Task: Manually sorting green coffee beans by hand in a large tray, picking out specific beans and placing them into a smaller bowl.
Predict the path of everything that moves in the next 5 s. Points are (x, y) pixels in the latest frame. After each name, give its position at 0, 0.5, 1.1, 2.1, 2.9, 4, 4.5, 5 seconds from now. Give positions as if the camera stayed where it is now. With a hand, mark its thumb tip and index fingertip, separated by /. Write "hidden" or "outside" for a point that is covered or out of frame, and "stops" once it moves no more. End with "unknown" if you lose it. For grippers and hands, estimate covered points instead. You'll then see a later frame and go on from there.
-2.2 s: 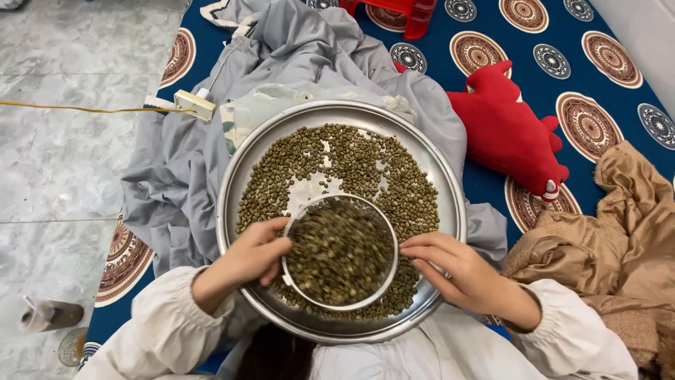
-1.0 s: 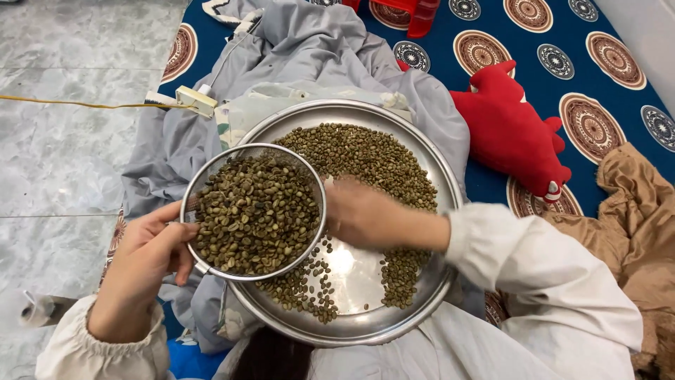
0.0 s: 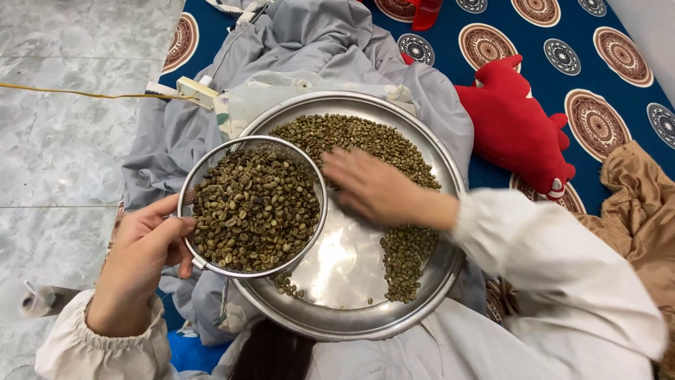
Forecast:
small round metal sieve of coffee beans: (253, 207) (280, 221) (345, 282) (356, 280) stops
pile of loose green coffee beans: (364, 158) (364, 160) (343, 163) (338, 153) stops
left hand: (188, 225)/(206, 201) (221, 234)/(238, 210) (292, 276)/(315, 244) (300, 170)/(304, 167) (301, 167)/(298, 165) (291, 142)/(296, 138) (307, 170)/(308, 169) (312, 171)/(305, 168)
right hand: (340, 201)/(325, 166) (381, 296)/(349, 275) (347, 197)/(323, 170) (327, 144)/(319, 143) (312, 165)/(316, 160) (339, 132)/(331, 131) (321, 167)/(315, 162) (320, 168)/(324, 167)

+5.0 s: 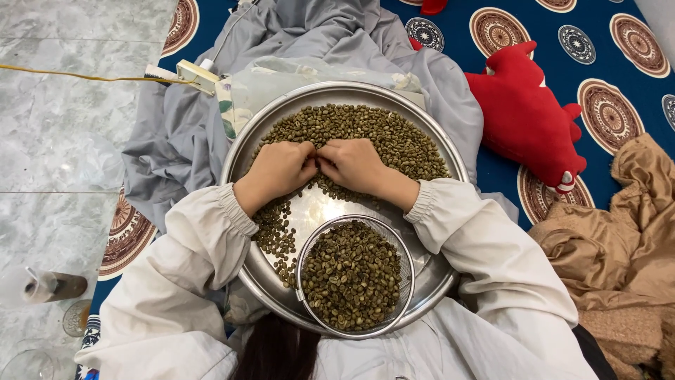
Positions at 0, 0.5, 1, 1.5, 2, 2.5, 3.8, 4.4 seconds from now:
left hand: (312, 163)/(305, 159) (301, 148)/(309, 155) (323, 170)/(326, 165) (323, 162)/(321, 160) (318, 152)/(315, 150) (316, 171)/(313, 166) (325, 145)/(328, 140) (334, 150)/(336, 144)
right hand: (321, 159)/(324, 159) (364, 129)/(353, 134) (345, 169)/(341, 159) (339, 160)/(337, 158) (353, 130)/(350, 140) (363, 179)/(360, 175) (356, 129)/(347, 141) (349, 134)/(331, 151)

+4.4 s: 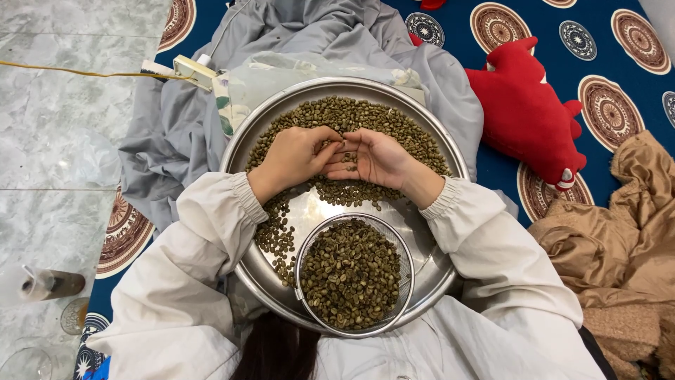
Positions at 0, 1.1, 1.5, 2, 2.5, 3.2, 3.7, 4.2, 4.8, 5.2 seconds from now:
left hand: (333, 146)/(336, 140) (332, 243)/(373, 250) (313, 137)/(326, 133) (303, 134)/(313, 132) (302, 153)/(308, 149) (304, 173)/(306, 174) (302, 170)/(306, 170) (301, 172)/(306, 173) (312, 173)/(308, 170) (311, 169)/(307, 171)
right hand: (348, 130)/(330, 147) (369, 163)/(359, 157) (330, 161)/(328, 163) (326, 164)/(328, 163) (335, 163)/(326, 162) (324, 171)/(322, 167) (333, 170)/(321, 175) (318, 172)/(325, 172) (338, 139)/(333, 142) (325, 186)/(323, 182)

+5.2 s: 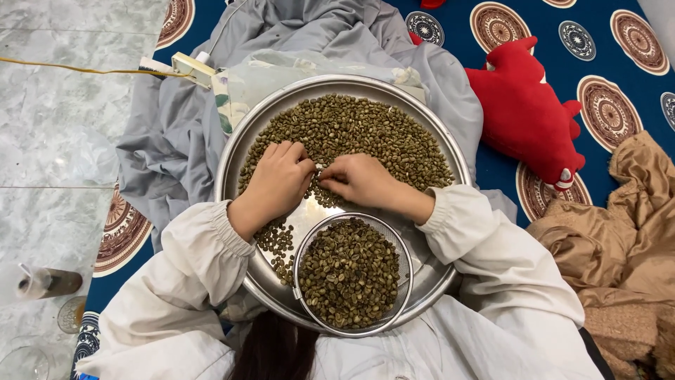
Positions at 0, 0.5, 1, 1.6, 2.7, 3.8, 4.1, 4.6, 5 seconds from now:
left hand: (312, 167)/(307, 169) (311, 169)/(307, 170) (309, 169)/(306, 170) (308, 168)/(301, 169) (298, 158)/(304, 155) (300, 157)/(305, 148) stops
right hand: (326, 184)/(324, 180) (330, 163)/(327, 159) (325, 175)/(315, 170) (318, 175)/(318, 170) (323, 185)/(322, 184) (320, 193)/(316, 189) (320, 186)/(322, 183) (322, 174)/(321, 170) (321, 169)/(319, 152)

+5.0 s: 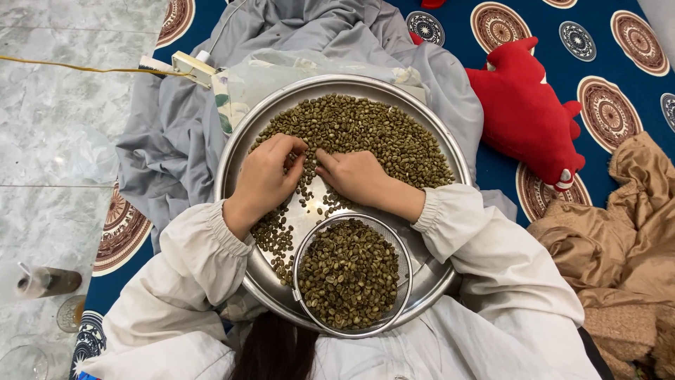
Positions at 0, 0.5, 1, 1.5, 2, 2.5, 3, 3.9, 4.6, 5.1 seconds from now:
left hand: (300, 157)/(304, 148) (300, 157)/(305, 148) (300, 157)/(305, 148) (305, 159)/(308, 147) (312, 167)/(312, 143) (315, 166)/(314, 144) (302, 161)/(306, 156) (316, 158)/(311, 153) (334, 143)/(336, 119) (335, 125)/(330, 122)
right hand: (320, 169)/(318, 151) (324, 169)/(325, 165) (329, 172)/(332, 169) (332, 144)/(338, 160) (322, 162)/(318, 165) (326, 163)/(320, 165) (334, 163)/(332, 157) (333, 162)/(337, 162) (347, 151)/(360, 130) (352, 137)/(357, 136)

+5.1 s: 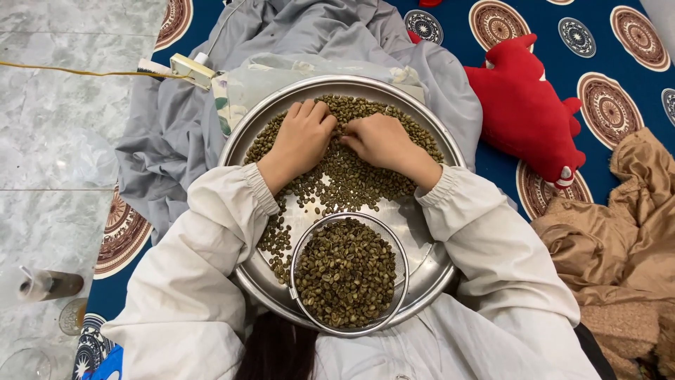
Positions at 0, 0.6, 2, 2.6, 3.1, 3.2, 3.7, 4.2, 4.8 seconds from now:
left hand: (332, 126)/(326, 123) (331, 128)/(337, 123) (347, 142)/(345, 145) (306, 108)/(308, 107) (309, 113)/(316, 107) (309, 112)/(316, 106) (315, 113)/(319, 109) (301, 105)/(338, 119) (308, 106)/(338, 108)
right hand: (348, 137)/(353, 137) (355, 117)/(350, 128) (350, 106)/(328, 130) (345, 139)/(328, 166) (355, 150)/(344, 141) (356, 135)/(362, 105) (318, 144)/(326, 135) (322, 89)/(327, 114) (286, 122)/(297, 133)

